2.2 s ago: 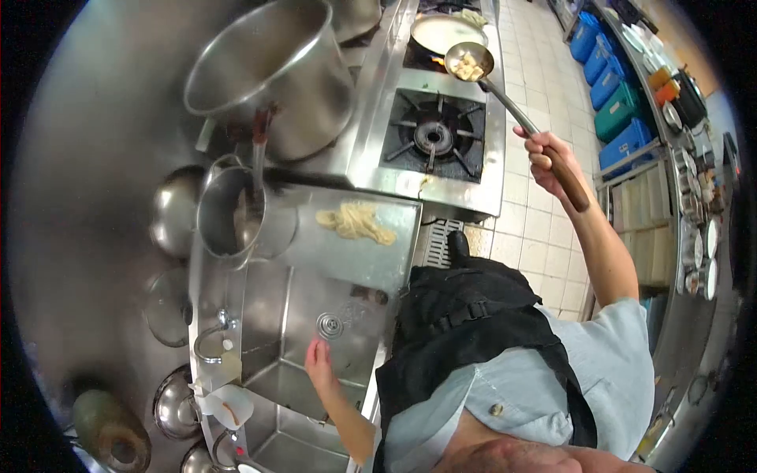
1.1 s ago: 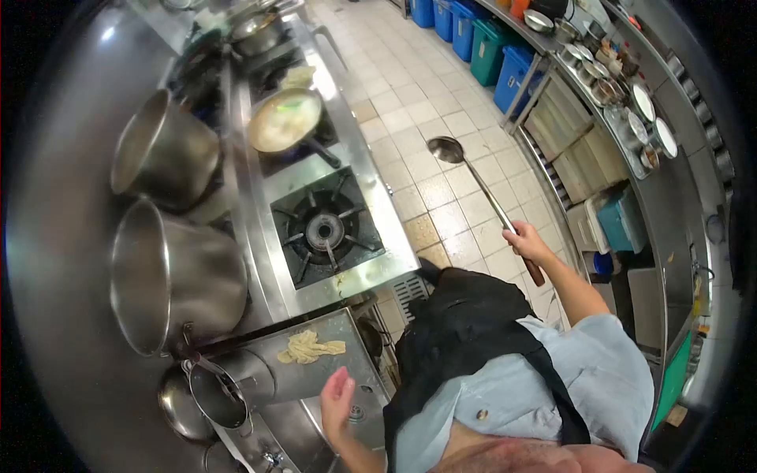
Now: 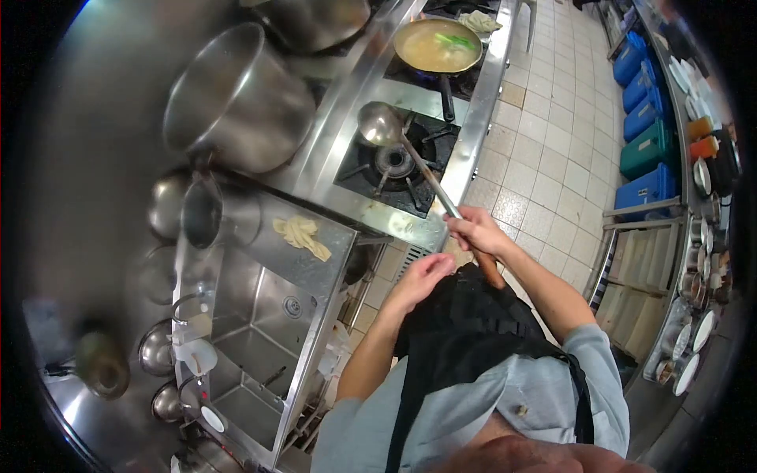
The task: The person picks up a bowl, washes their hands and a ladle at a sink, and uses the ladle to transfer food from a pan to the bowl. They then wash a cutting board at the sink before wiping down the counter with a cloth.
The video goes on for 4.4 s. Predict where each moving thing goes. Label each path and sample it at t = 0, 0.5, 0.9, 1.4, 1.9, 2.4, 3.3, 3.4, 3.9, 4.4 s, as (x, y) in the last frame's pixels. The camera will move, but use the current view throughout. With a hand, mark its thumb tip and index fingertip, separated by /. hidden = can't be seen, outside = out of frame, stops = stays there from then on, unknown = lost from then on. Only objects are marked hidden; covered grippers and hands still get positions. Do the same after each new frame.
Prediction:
long steel ladle with wooden handle: (423, 171) (372, 165) (375, 179) (366, 165) (381, 180) hidden hidden hidden hidden hidden
left hand: (448, 263)/(452, 261) (396, 237)/(400, 238) (396, 254)/(393, 257) (382, 233)/(381, 230) (423, 242)/(417, 237) (483, 266)/(476, 258) (589, 382)/(585, 378) (590, 403)/(587, 400) outside outside
right hand: (449, 220)/(450, 227) (404, 211)/(405, 205) (512, 268)/(508, 264) (512, 309)/(506, 308) (536, 362)/(530, 360) (525, 413)/(519, 407) (501, 464)/(502, 462) (497, 471)/(499, 470) outside outside

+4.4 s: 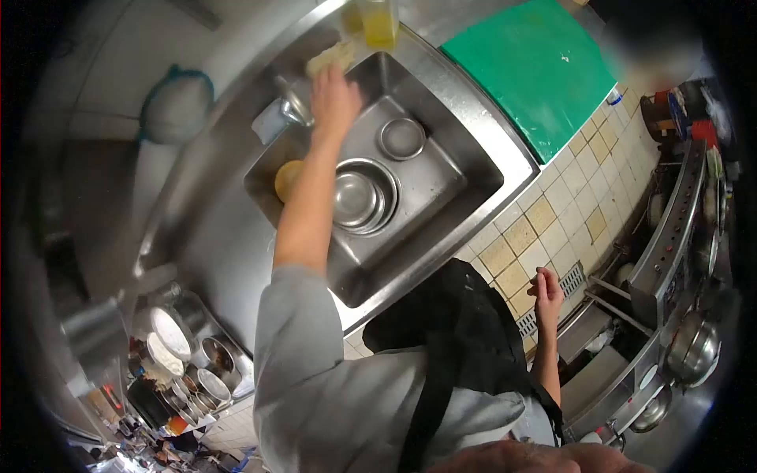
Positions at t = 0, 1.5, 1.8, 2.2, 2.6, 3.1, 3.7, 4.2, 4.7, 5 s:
beige wiping cloth: (330, 59) (277, 349) (307, 323) (300, 340) (268, 254) (294, 336) (217, 224) (226, 186) (176, 187) (213, 158)
left hand: (354, 86)/(336, 65) (260, 343)/(245, 343) (294, 314)/(284, 305) (287, 338)/(271, 348) (255, 249)/(238, 245) (289, 327)/(269, 326) (208, 214)/(200, 212) (203, 193)/(198, 189) (182, 178)/(169, 176) (220, 158)/(204, 152)
right hand: (540, 276)/(536, 271) (452, 214)/(450, 206) (437, 224)/(436, 216) (439, 224)/(438, 220) (439, 221)/(439, 217) (441, 219)/(440, 215) (446, 214)/(447, 209) (446, 214)/(444, 206) (445, 209)/(446, 205) (449, 208)/(450, 205)

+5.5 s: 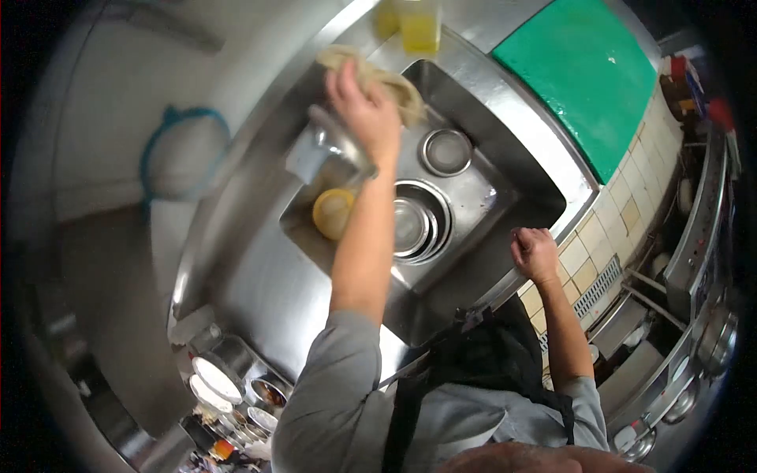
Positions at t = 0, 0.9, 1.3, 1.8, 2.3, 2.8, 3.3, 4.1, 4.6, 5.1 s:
left hand: (377, 82)/(356, 65) (416, 254)/(405, 231) (413, 443)/(405, 441) (420, 389)/(419, 384) (404, 364)/(404, 359) (402, 358)/(402, 355) (393, 357)/(393, 352) (346, 369)/(340, 369) (330, 377)/(323, 369) (336, 385)/(328, 375)
right hand: (516, 242)/(519, 238) (513, 248)/(513, 245) (513, 259)/(509, 252) (508, 338)/(505, 333) (393, 329)/(391, 323) (391, 334)/(389, 332) (389, 338)/(385, 333) (410, 329)/(405, 317) (382, 300)/(383, 291) (382, 284)/(378, 278)

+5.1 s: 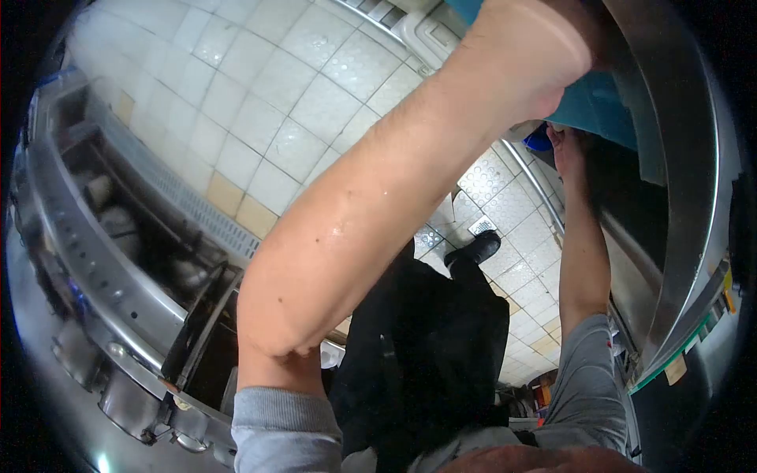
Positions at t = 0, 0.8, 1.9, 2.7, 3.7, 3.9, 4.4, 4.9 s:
teal lidded plastic bin: (591, 89) (552, 87) (522, 85) (510, 77) (496, 97) (505, 96) hidden hidden
cream cutting board: hidden (514, 153) (500, 192) (470, 216) (244, 360) (240, 458) hidden hidden
left hand: (625, 7)/outside (504, 38)/(506, 38) outside (423, 251)/(423, 229) (238, 431)/(231, 414) outside unknown
right hand: (564, 118)/(562, 109) (507, 214)/(505, 202) (498, 257)/(497, 243) (514, 305)/(505, 296) (604, 170)/(591, 152) (570, 272)/(575, 240) (579, 423)/(582, 407) (613, 425)/(614, 418)

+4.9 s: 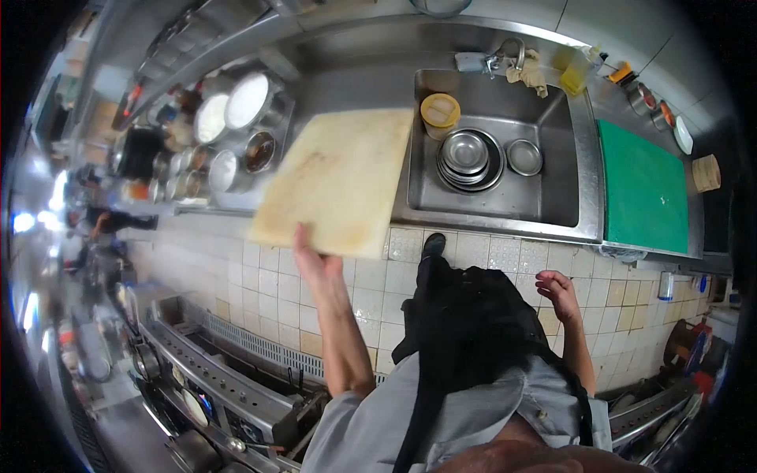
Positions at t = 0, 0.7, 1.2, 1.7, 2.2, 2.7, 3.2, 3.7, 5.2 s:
cream cutting board: (337, 181) (355, 126) (363, 117) (372, 111) (357, 112) stops
left hand: (299, 226)/(304, 212) (325, 161)/(309, 157) (384, 118)/(366, 96) (390, 113)/(372, 91) (438, 129)/(433, 108) (523, 180)/(520, 177) (604, 191)/(597, 189) (617, 217)/(609, 215) (623, 214)/(612, 208)
right hand: (548, 279)/(542, 276) (523, 251)/(520, 249) (516, 270)/(512, 270) (512, 286)/(509, 285) (541, 321)/(534, 320) (601, 330)/(595, 328) (632, 320)/(631, 321) (689, 260)/(690, 261) (691, 260)/(687, 266)

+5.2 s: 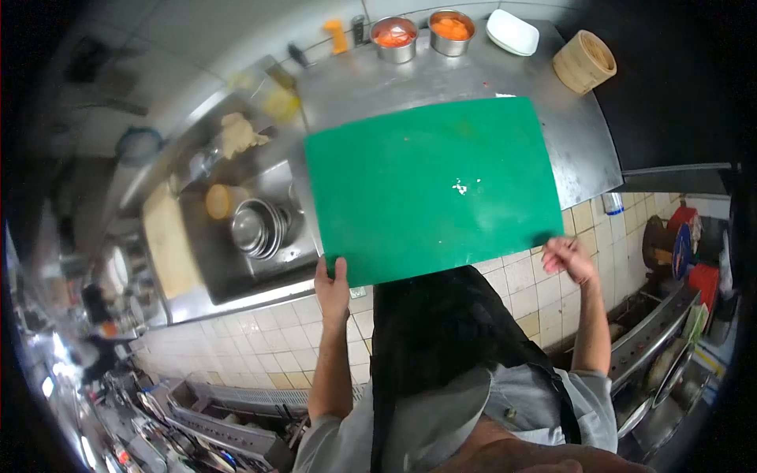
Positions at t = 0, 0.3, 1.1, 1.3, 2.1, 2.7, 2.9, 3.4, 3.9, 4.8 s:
green cutting board: (434, 189) (435, 180) (398, 179) (398, 179) (398, 179) (398, 179) (398, 179) hidden hidden hidden
white square bowl: (512, 32) (512, 32) (519, 37) (523, 45) (324, 333) (224, 394) (203, 410) (205, 432) (205, 440) (164, 417)
left hand: (341, 259)/(334, 253) (428, 191)/(411, 163) (427, 188)/(407, 160) (425, 193)/(404, 165) (303, 363)/(291, 326) (231, 407)/(221, 395) (214, 420)/(208, 407) (217, 436)/(217, 433) (213, 443)/(215, 441) (170, 421)/(173, 420)
right hand: (550, 241)/(548, 250) (548, 122)/(541, 125) (530, 56)/(524, 56) (533, 68)/(528, 69) (357, 324)/(355, 306) (229, 394)/(231, 384) (205, 397)/(208, 389) (170, 384)/(174, 381) (177, 393)/(179, 388) (140, 366)/(142, 365)

